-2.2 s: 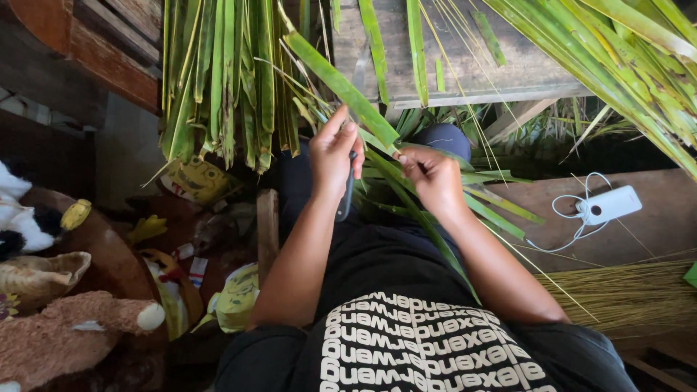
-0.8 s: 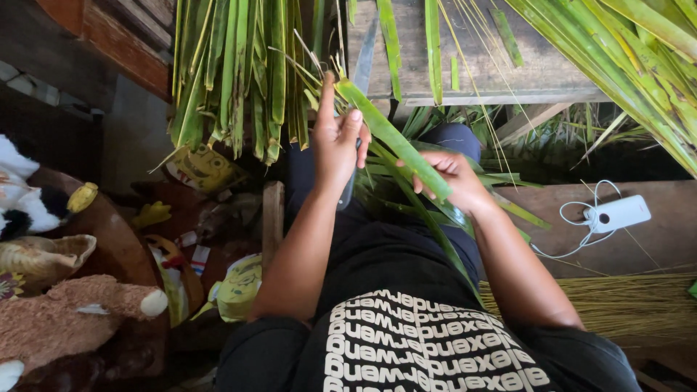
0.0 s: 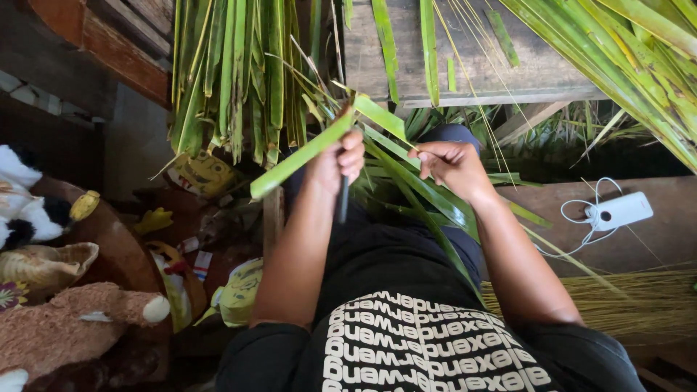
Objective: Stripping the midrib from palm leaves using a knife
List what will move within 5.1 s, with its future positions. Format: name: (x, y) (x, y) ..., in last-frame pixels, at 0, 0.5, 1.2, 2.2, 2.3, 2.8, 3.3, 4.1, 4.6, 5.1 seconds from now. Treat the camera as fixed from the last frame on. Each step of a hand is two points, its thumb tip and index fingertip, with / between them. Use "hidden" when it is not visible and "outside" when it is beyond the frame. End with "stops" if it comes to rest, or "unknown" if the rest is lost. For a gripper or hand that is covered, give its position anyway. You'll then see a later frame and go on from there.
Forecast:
black-handled knife: (346, 147) (395, 145) (352, 115) (347, 146) (349, 130) (339, 119) (384, 133) (375, 129) (400, 149) (388, 130)
palm leaf with thin yellow midrib: (417, 150) (412, 150) (403, 155) (407, 155) (409, 156) (423, 149) (414, 149) (414, 151) (410, 147) (405, 147)
left hand: (346, 108)/(349, 123) (391, 150)/(400, 136) (348, 115)/(339, 87) (329, 129)/(333, 132) (347, 110)/(341, 137) (338, 133)/(327, 94) (383, 134)/(381, 106) (371, 137)/(363, 108) (397, 156)/(396, 126) (385, 137)/(382, 108)
right hand: (423, 158)/(413, 153) (409, 148)/(405, 137) (400, 158)/(395, 152) (407, 162)/(400, 155) (407, 164)/(400, 155) (422, 150)/(413, 143) (417, 152)/(408, 143) (422, 156)/(417, 151) (420, 153)/(414, 150) (416, 155)/(409, 150)

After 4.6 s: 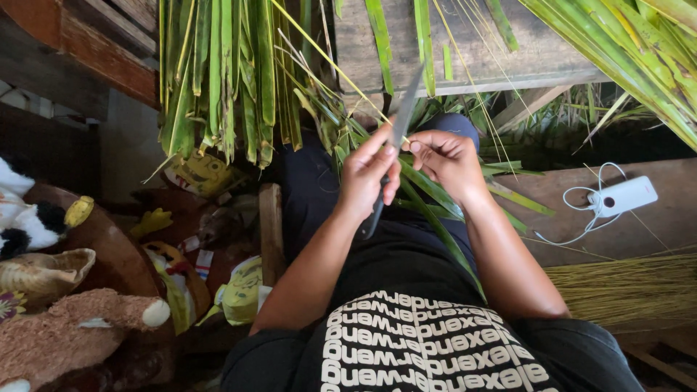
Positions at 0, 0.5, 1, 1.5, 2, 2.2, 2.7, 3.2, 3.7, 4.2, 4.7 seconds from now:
black-handled knife: (394, 144) (382, 124) (358, 110) (393, 131) (372, 119) (348, 112) (402, 146) (375, 119) (382, 124) (377, 125) (364, 122)
palm leaf with thin yellow midrib: (405, 140) (399, 141) (399, 149) (400, 122) (397, 133) (397, 139) (405, 129) (400, 135) (404, 129) (407, 133) (410, 142)
left hand: (391, 151)/(390, 120) (379, 131)/(374, 102) (355, 113)/(348, 90) (393, 134)/(388, 100) (369, 120)/(363, 94) (344, 113)/(334, 90) (400, 149)/(394, 110) (370, 125)/(367, 97) (378, 130)/(374, 99) (375, 128)/(369, 98) (361, 121)/(354, 97)
right hand: (415, 147)/(409, 144) (411, 149)/(404, 144) (410, 157)/(403, 153) (404, 122)/(398, 125) (406, 136)/(398, 138) (407, 142)/(399, 143) (413, 131)/(404, 140) (410, 141)/(400, 137) (407, 130)/(400, 125) (404, 133)/(397, 126) (405, 139)/(397, 133)

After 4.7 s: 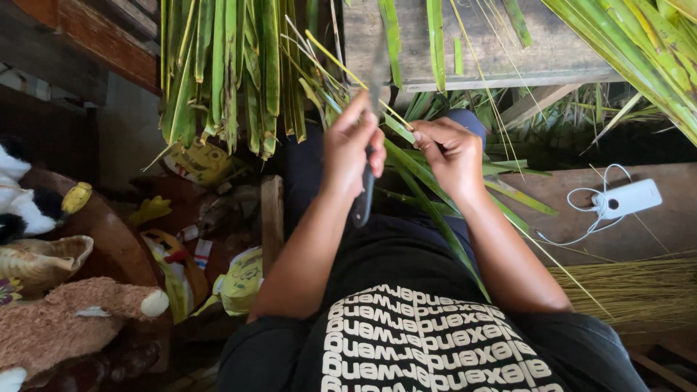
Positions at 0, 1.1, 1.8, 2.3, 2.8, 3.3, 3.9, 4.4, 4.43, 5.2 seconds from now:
black-handled knife: (374, 114) (398, 142) (382, 125) (369, 116) (392, 124) (349, 104) (397, 130) (370, 111) stops
palm leaf with thin yellow midrib: (420, 137) (422, 134) (426, 142) (430, 145) (435, 147) (439, 151) (446, 154) (448, 164) (448, 164) (454, 174)
left hand: (371, 114)/(364, 89) (402, 135)/(396, 103) (382, 120)/(375, 94) (367, 112)/(361, 89) (391, 122)/(388, 97) (346, 97)/(340, 80) (396, 130)/(392, 109) (369, 105)/(365, 87) (366, 104)/(361, 86) (370, 110)/(363, 93)

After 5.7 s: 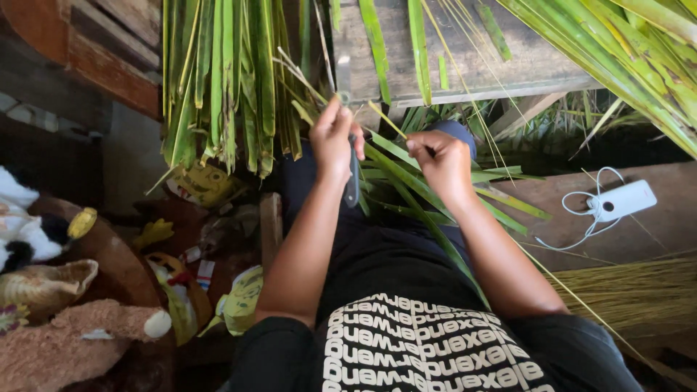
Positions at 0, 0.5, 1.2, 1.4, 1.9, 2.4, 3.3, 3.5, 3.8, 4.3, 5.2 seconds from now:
black-handled knife: (346, 114) (396, 151) (367, 127) (347, 122) (371, 133) (384, 153) (332, 124) (329, 160) (301, 205) (316, 204) (377, 175)
palm leaf with thin yellow midrib: (452, 183) (452, 177) (458, 189) (461, 190) (451, 181) (456, 184) (475, 174) (486, 156) (445, 130) (442, 109) (426, 111)
left hand: (343, 110)/(337, 94) (397, 147)/(389, 115) (366, 121)/(358, 102) (343, 112)/(335, 94) (372, 129)/(366, 107) (386, 143)/(380, 127) (349, 136)/(331, 107) (355, 170)/(342, 138) (316, 216)/(305, 198) (328, 216)/(320, 198) (388, 178)/(378, 164)
right hand: (413, 145)/(408, 141) (415, 139)/(405, 138) (409, 147)/(400, 143) (412, 149)/(403, 142) (414, 150)/(407, 144) (412, 151)/(406, 147) (404, 151)/(392, 145) (379, 175)/(368, 174) (352, 196)/(343, 202) (373, 176)/(363, 184) (404, 139)/(408, 136)

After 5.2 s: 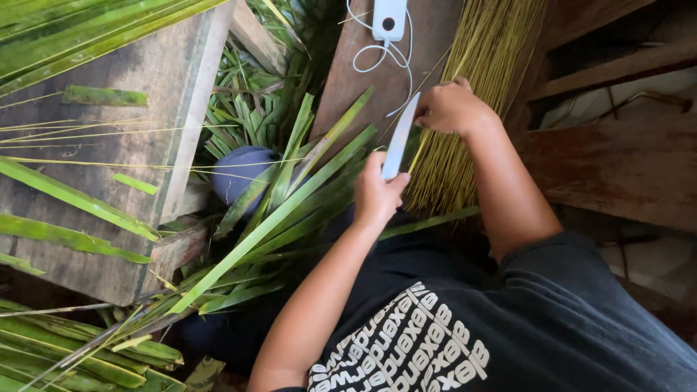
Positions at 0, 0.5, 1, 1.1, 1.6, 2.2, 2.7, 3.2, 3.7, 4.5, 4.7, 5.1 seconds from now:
black-handled knife: (390, 172) (396, 175) (404, 175) (409, 172) (428, 173) (425, 159) (385, 165) (378, 166) (367, 166) (309, 158) (334, 146) (350, 154)
green palm leaf with brown spots: hidden hidden hidden hidden hidden hidden (411, 67) (404, 62) (394, 90) (291, 99) (327, 100) (349, 102)
bunch of green leaf strips: (283, 218) (283, 218) (283, 218) (283, 218) (283, 218) (283, 218) (283, 218) (283, 218) (283, 218) (283, 218) (430, 164) (436, 165)
left hand: (403, 176)/(390, 159) (403, 178)/(398, 174) (410, 182)/(408, 179) (415, 182)/(412, 179) (417, 164)/(422, 177) (430, 178)/(428, 173) (393, 174)/(393, 169) (387, 175)/(387, 170) (379, 174)/(378, 172) (339, 164)/(321, 150) (360, 166)/(346, 153) (372, 165)/(359, 150)
right hand: (417, 125)/(422, 121) (436, 156)/(432, 158) (437, 173)/(426, 161) (427, 174)/(420, 170) (441, 157)/(441, 163) (459, 129)/(448, 137) (385, 166)/(386, 154) (375, 153)/(375, 154) (385, 187)/(381, 175) (408, 188)/(428, 146) (401, 191)/(414, 133) (411, 165)/(412, 135)

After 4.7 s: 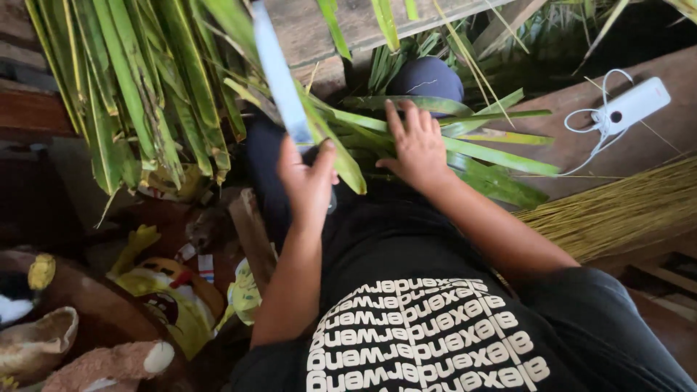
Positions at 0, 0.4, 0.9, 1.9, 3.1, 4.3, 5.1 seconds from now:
black-handled knife: (296, 125) (315, 133) (322, 136) (342, 128) (383, 141) (368, 124) (361, 114)
green palm leaf with brown spots: (272, 71) (297, 70) (301, 73) (317, 63) (331, 64) (331, 62) (325, 57)
bunch of green leaf strips: (397, 136) (412, 135) (416, 105) (403, 119) stops
left hand: (328, 145)/(312, 132) (341, 143)/(325, 126) (345, 145)/(330, 128) (362, 142)/(345, 128) (374, 154)/(375, 116) (363, 138)/(360, 109) (357, 131)/(350, 98)
right hand: (381, 167)/(388, 101) (392, 137)/(390, 103) (371, 120)/(371, 121) (363, 162)/(352, 131) (396, 129)/(391, 136) (386, 135)/(386, 143) (379, 137)/(375, 138)

